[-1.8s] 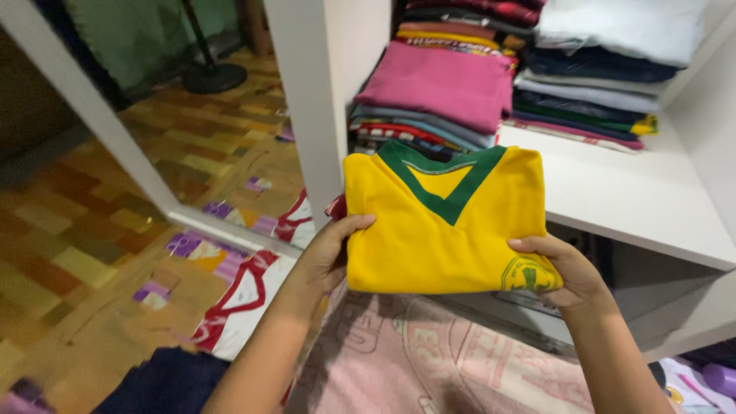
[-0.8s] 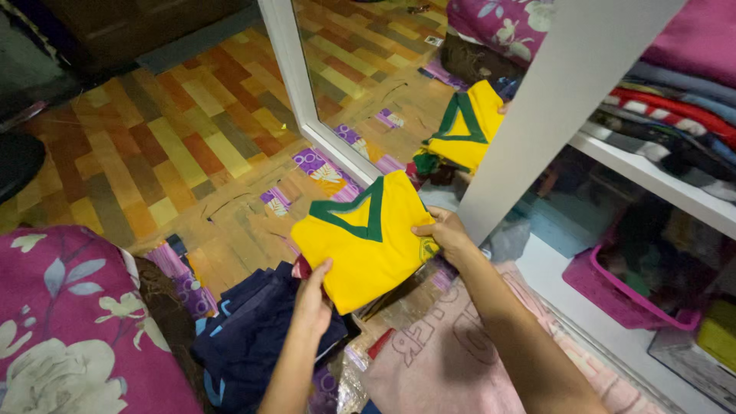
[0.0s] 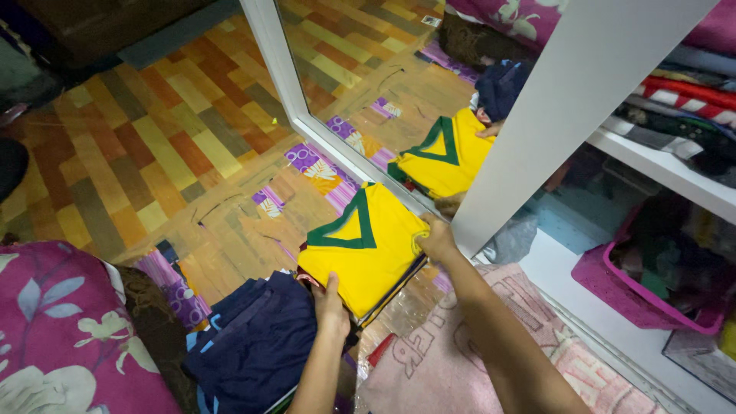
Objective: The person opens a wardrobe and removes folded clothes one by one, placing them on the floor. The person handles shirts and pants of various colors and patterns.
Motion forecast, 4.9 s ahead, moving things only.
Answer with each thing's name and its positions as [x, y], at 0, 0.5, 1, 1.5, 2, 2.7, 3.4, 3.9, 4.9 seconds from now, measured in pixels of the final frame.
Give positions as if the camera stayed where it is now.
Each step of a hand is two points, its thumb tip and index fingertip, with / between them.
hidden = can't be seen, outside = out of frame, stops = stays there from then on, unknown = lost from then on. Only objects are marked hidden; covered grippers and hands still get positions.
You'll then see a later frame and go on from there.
yellow shirt with green V-neck: [366, 250] [359, 244] [362, 240] [363, 266] stops
folded pink and grey-blue shirts: [722, 25] [722, 25] [722, 25] [722, 25] [722, 25] [722, 25] outside [731, 97] [725, 194]
left hand: [334, 275]/[321, 266] [363, 278]/[324, 256] [380, 273]/[356, 248] [393, 265]/[370, 238] [557, 243]/[564, 189] outside outside outside [719, 194]/[734, 184]
right hand: [418, 236]/[420, 218] [415, 238]/[413, 216] [396, 265]/[393, 231] [418, 243]/[422, 218] [603, 243]/[597, 214] outside outside outside outside

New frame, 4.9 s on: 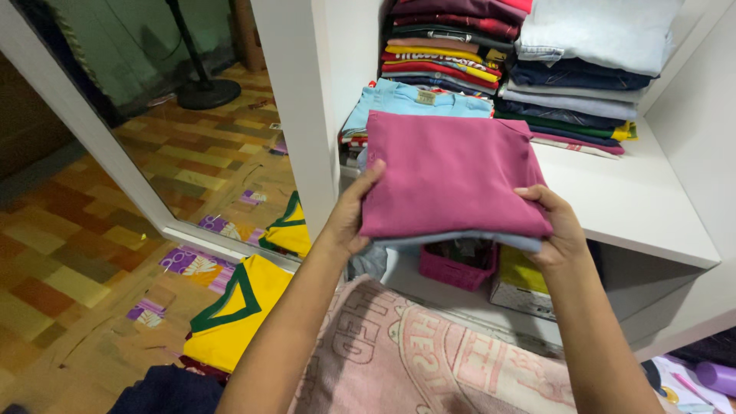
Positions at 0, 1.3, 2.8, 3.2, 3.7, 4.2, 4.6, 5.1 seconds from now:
folded pink and grey-blue shirts: [451, 178] [246, 287] [224, 289] [223, 290] [224, 289] [223, 306] stops
folded shirts with light blue T-shirt on top: [416, 106] [416, 106] [416, 106] [416, 106] [416, 106] [416, 106] [416, 106] [417, 121]
left hand: [377, 167]/[397, 164] [199, 315]/[197, 293] [233, 320]/[184, 309] [257, 318]/[223, 299] [258, 318]/[227, 300] [288, 272]/[271, 244] [368, 198]/[366, 166] [411, 143]/[419, 133]
right hand: [524, 190]/[511, 184] [299, 270]/[288, 255] [271, 276]/[266, 246] [259, 305]/[247, 275] [267, 294]/[258, 269] [323, 250]/[320, 235] [407, 192]/[402, 171] [446, 171]/[430, 160]

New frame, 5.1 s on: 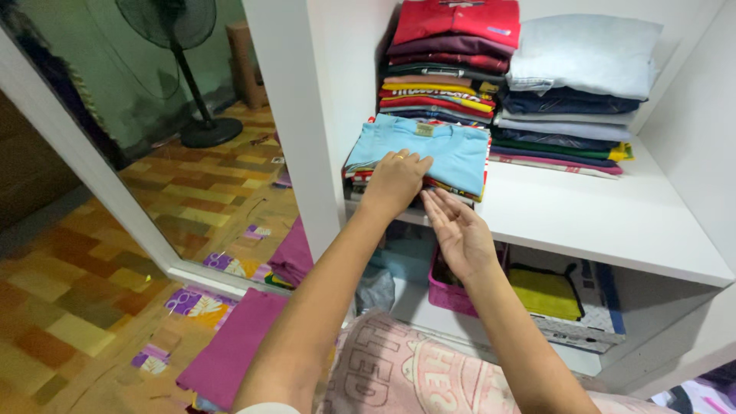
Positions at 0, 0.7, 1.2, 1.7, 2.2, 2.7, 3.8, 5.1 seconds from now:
folded shirts with light blue T-shirt on top: [421, 152] [428, 174] [433, 191] [451, 224] [425, 260] [326, 313] [248, 341] [242, 334]
left hand: [418, 174]/[425, 165] [430, 193]/[434, 164] [346, 218]/[362, 218] [386, 216]/[399, 210] [350, 258]/[357, 242] [253, 330]/[259, 309] [227, 381]/[209, 379] [257, 350]/[227, 332]
right hand: [454, 200]/[437, 190] [486, 172]/[466, 161] [492, 194]/[478, 180] [514, 230]/[496, 212] [492, 271]/[474, 252] [374, 306]/[361, 288] [298, 310]/[304, 295] [274, 332]/[266, 304]

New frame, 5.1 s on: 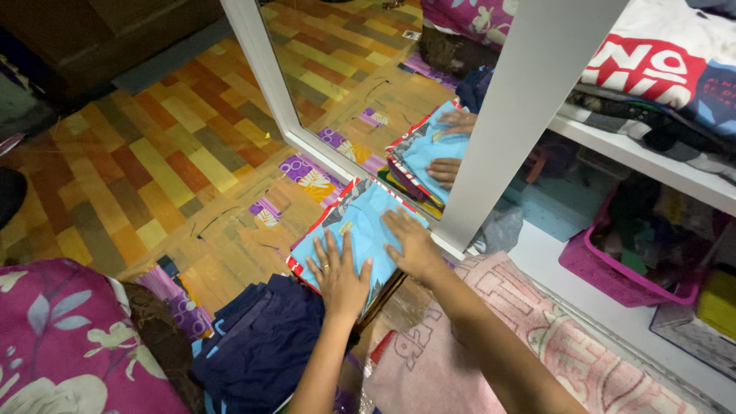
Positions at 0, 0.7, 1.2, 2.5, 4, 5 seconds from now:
folded shirts with light blue T-shirt on top: [362, 241] [359, 238] [307, 273] stops
white T-shirt with red and blue print: [673, 60] [673, 60] [673, 60] [697, 85] [707, 202] [453, 252]
left hand: [371, 260]/[346, 232] [373, 260]/[353, 235] [420, 250]/[409, 217] [676, 101]/[692, 92] [643, 159]/[658, 173] [395, 258]/[390, 222]
right hand: [388, 246]/[386, 215] [391, 250]/[394, 218] [462, 238]/[464, 217] outside/[694, 146] outside [553, 273]/[525, 247]

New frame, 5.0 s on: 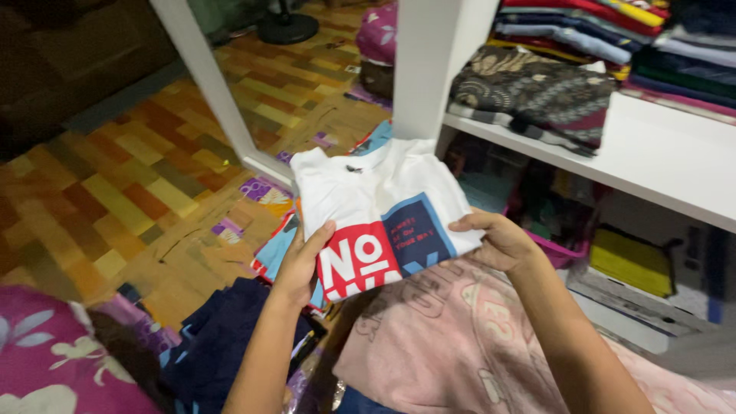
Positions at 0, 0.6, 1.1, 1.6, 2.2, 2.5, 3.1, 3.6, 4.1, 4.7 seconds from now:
white T-shirt with red and blue print: [379, 219] [307, 230] [304, 232] [300, 228] [301, 219] [300, 220] [304, 237] stops
folded dark batik and checked clothes: [531, 94] [531, 94] [531, 94] [531, 94] [531, 94] [531, 94] [531, 94] [531, 94] [531, 94] [551, 164]
left hand: [331, 225]/[327, 202] [284, 253]/[273, 244] [283, 256]/[274, 249] [290, 254]/[246, 243] [323, 250]/[295, 227] [325, 253]/[296, 230] [376, 224]/[358, 188] [506, 174]/[507, 122] [524, 164]/[526, 117] [519, 207]/[555, 189]
right hand: [458, 225]/[438, 211] [364, 218]/[361, 205] [360, 227]/[359, 221] [355, 226]/[371, 204] [333, 246]/[335, 214] [334, 250]/[336, 217] [393, 219]/[393, 201] [539, 184]/[545, 160] [596, 185]/[591, 165] [613, 190]/[589, 187]

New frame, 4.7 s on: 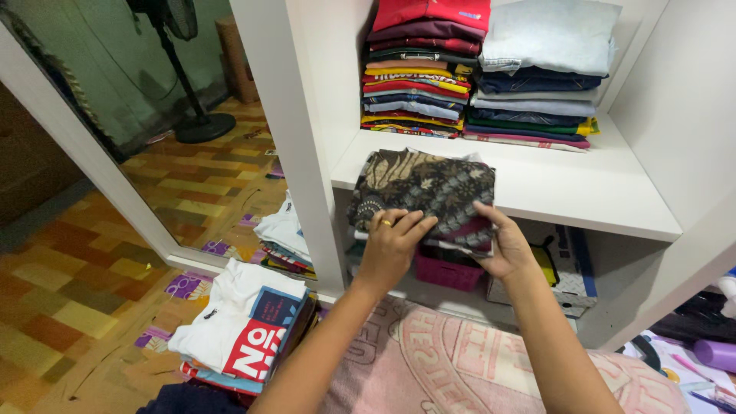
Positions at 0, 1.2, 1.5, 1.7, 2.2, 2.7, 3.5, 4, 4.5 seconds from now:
folded dark batik and checked clothes: [425, 198] [332, 276] [240, 288] [225, 292] [237, 300] [233, 299] [226, 295] [231, 305] [231, 305]
left hand: [413, 237]/[432, 216] [281, 299]/[282, 279] [205, 324]/[202, 307] [201, 331]/[190, 319] [230, 337]/[212, 332] [226, 337]/[177, 344] [253, 303]/[226, 286] [264, 289]/[237, 268] [374, 227]/[365, 194]
right hand: [480, 207]/[465, 208] [386, 265]/[372, 256] [320, 270]/[309, 259] [289, 262]/[287, 262] [289, 284]/[289, 276] [293, 278]/[304, 261] [262, 311]/[261, 281] [292, 295]/[289, 268] [404, 216]/[403, 194]

